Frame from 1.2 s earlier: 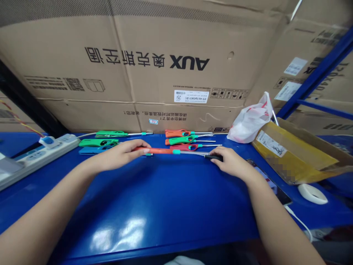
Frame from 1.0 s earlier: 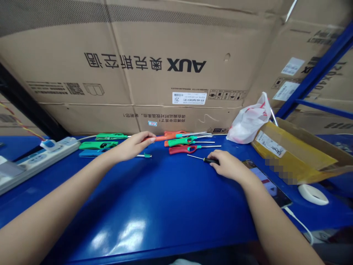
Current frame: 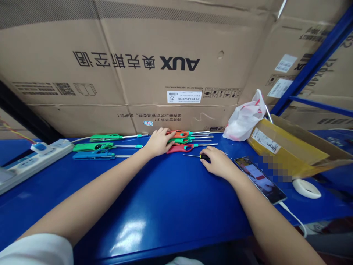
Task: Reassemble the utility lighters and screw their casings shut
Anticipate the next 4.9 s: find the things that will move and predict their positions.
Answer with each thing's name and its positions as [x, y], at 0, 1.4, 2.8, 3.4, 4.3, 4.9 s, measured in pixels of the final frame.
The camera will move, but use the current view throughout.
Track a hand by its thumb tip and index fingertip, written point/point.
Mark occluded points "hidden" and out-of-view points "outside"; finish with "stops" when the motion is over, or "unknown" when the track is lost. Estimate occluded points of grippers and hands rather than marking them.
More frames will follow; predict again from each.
blue casing cover half: [94, 155] [94, 155] [151, 173] [168, 173] [169, 169] [170, 168]
blue casing base half: [94, 158] [94, 158] [153, 176] [169, 189] stops
metal lighter nozzle with wired igniter: [124, 156] hidden [181, 177] [187, 180] [196, 183] [196, 183]
left hand: [174, 142]/[177, 133] [153, 154]/[156, 148] [161, 181]/[162, 172] [164, 174]/[169, 172] [163, 166]/[166, 163] [165, 163]/[167, 164]
right hand: [203, 159]/[200, 157] [206, 157]/[199, 155] [183, 178]/[186, 174] [182, 176]/[182, 176] [190, 163]/[193, 171] [191, 163]/[195, 172]

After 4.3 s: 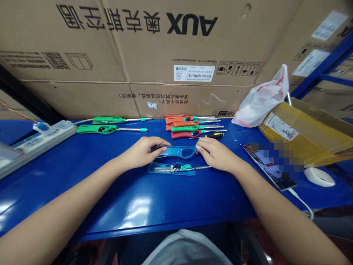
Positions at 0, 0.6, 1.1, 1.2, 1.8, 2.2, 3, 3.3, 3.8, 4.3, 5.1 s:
clear fuel tank: [162, 169] [162, 169] [162, 169] [162, 169] [167, 167] [168, 160] [167, 161] [168, 160] [170, 159] [169, 162] [162, 159]
metal lighter nozzle with wired igniter: [203, 168] [203, 168] [203, 168] [203, 168] [199, 160] [200, 161] [200, 160] [201, 160] [201, 160] [200, 163] [207, 162]
teal plastic trigger: [186, 167] [186, 167] [186, 167] [186, 167] [189, 158] [192, 158] [195, 153] [195, 153] hidden hidden [197, 155]
left hand: [169, 149]/[172, 147] [172, 146]/[173, 147] [169, 143]/[171, 144] [168, 146]/[169, 143] [169, 176]/[172, 170] [168, 164]/[171, 163] [169, 162]/[170, 161] [171, 161]/[172, 159] [174, 161]/[179, 159] [173, 164]/[179, 163] [166, 163]/[166, 158]
right hand: [197, 148]/[199, 155] [198, 147]/[202, 156] [196, 148]/[198, 152] [197, 149]/[199, 152] [187, 161]/[191, 161] [190, 162]/[194, 159] [190, 155]/[191, 157] [191, 154]/[189, 155] [185, 160]/[188, 162] [185, 164]/[187, 166] [199, 149]/[197, 150]

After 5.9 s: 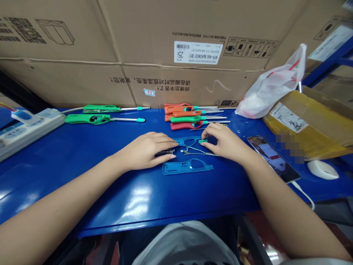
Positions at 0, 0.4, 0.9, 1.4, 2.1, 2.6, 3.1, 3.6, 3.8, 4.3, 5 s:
metal lighter nozzle with wired igniter: [212, 155] [208, 155] [207, 154] [211, 156] [210, 154] [209, 153] [217, 160] [218, 165] stops
left hand: [174, 158]/[180, 148] [175, 158]/[180, 143] [179, 163]/[183, 151] [180, 160]/[185, 155] [180, 158]/[182, 147] [178, 154]/[180, 153] [182, 163]/[187, 161] [183, 168]/[189, 160] stops
right hand: [202, 143]/[204, 141] [192, 152]/[195, 152] [193, 153]/[196, 154] [204, 158]/[206, 156] [201, 157]/[203, 155] [200, 155]/[197, 155] [207, 162]/[204, 160] [212, 168]/[207, 162] [216, 167]/[212, 164] [218, 168]/[211, 168] [219, 166]/[212, 167]

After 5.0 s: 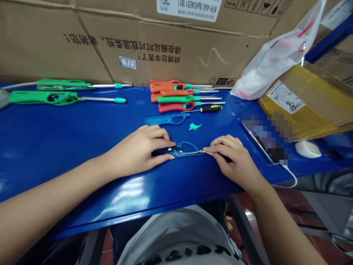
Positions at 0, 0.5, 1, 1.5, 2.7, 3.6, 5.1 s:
left hand: [173, 157]/[177, 147] [173, 156]/[177, 148] [173, 157]/[177, 148] [173, 156]/[177, 147] [177, 150]/[177, 150] unknown
right hand: [212, 151]/[204, 152] [211, 152]/[203, 153] [210, 153]/[202, 154] [211, 153]/[204, 154] [206, 155]/[201, 150] [196, 154]/[195, 153] [206, 150]/[202, 152]

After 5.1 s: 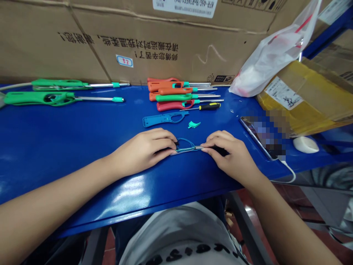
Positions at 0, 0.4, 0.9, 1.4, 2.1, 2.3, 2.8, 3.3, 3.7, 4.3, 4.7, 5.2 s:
teal plastic trigger: [194, 124] [194, 124] [194, 124] [194, 124] [194, 124] [194, 124] [194, 124] [192, 127] [182, 140] [180, 142] stops
left hand: [175, 151]/[178, 152] [175, 151]/[178, 152] [175, 152]/[179, 152] [172, 144]/[176, 144] [171, 142]/[176, 141] [170, 142]/[176, 142] [171, 142]/[175, 141] [170, 141]/[175, 139] [170, 141]/[175, 140] [172, 142]/[177, 140] [175, 141]/[178, 141] [176, 145]/[180, 142]
right hand: [205, 147]/[201, 150] [202, 146]/[199, 149] [201, 146]/[203, 150] [202, 148]/[201, 151] [201, 145]/[198, 148] [196, 144]/[197, 147] [190, 143]/[195, 147] [196, 128]/[195, 127] [190, 141]/[185, 144] [189, 145]/[184, 147] [188, 148]/[183, 149] [190, 147]/[186, 149]

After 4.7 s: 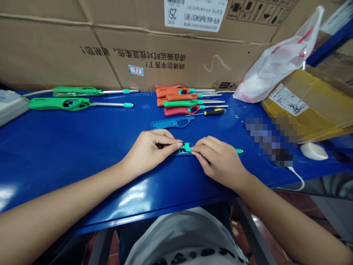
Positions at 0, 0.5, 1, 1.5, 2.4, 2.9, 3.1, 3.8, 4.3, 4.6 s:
left hand: [183, 145]/[185, 145] [184, 149]/[188, 146] [180, 155]/[189, 145] stops
right hand: [196, 152]/[190, 153] [197, 151]/[193, 153] [197, 151]/[194, 152] [198, 150]/[195, 152] [197, 151]/[195, 154] [197, 152]/[194, 154] [197, 154]/[193, 154] [213, 164]/[203, 151] [209, 164]/[204, 154] [207, 154]/[201, 146]

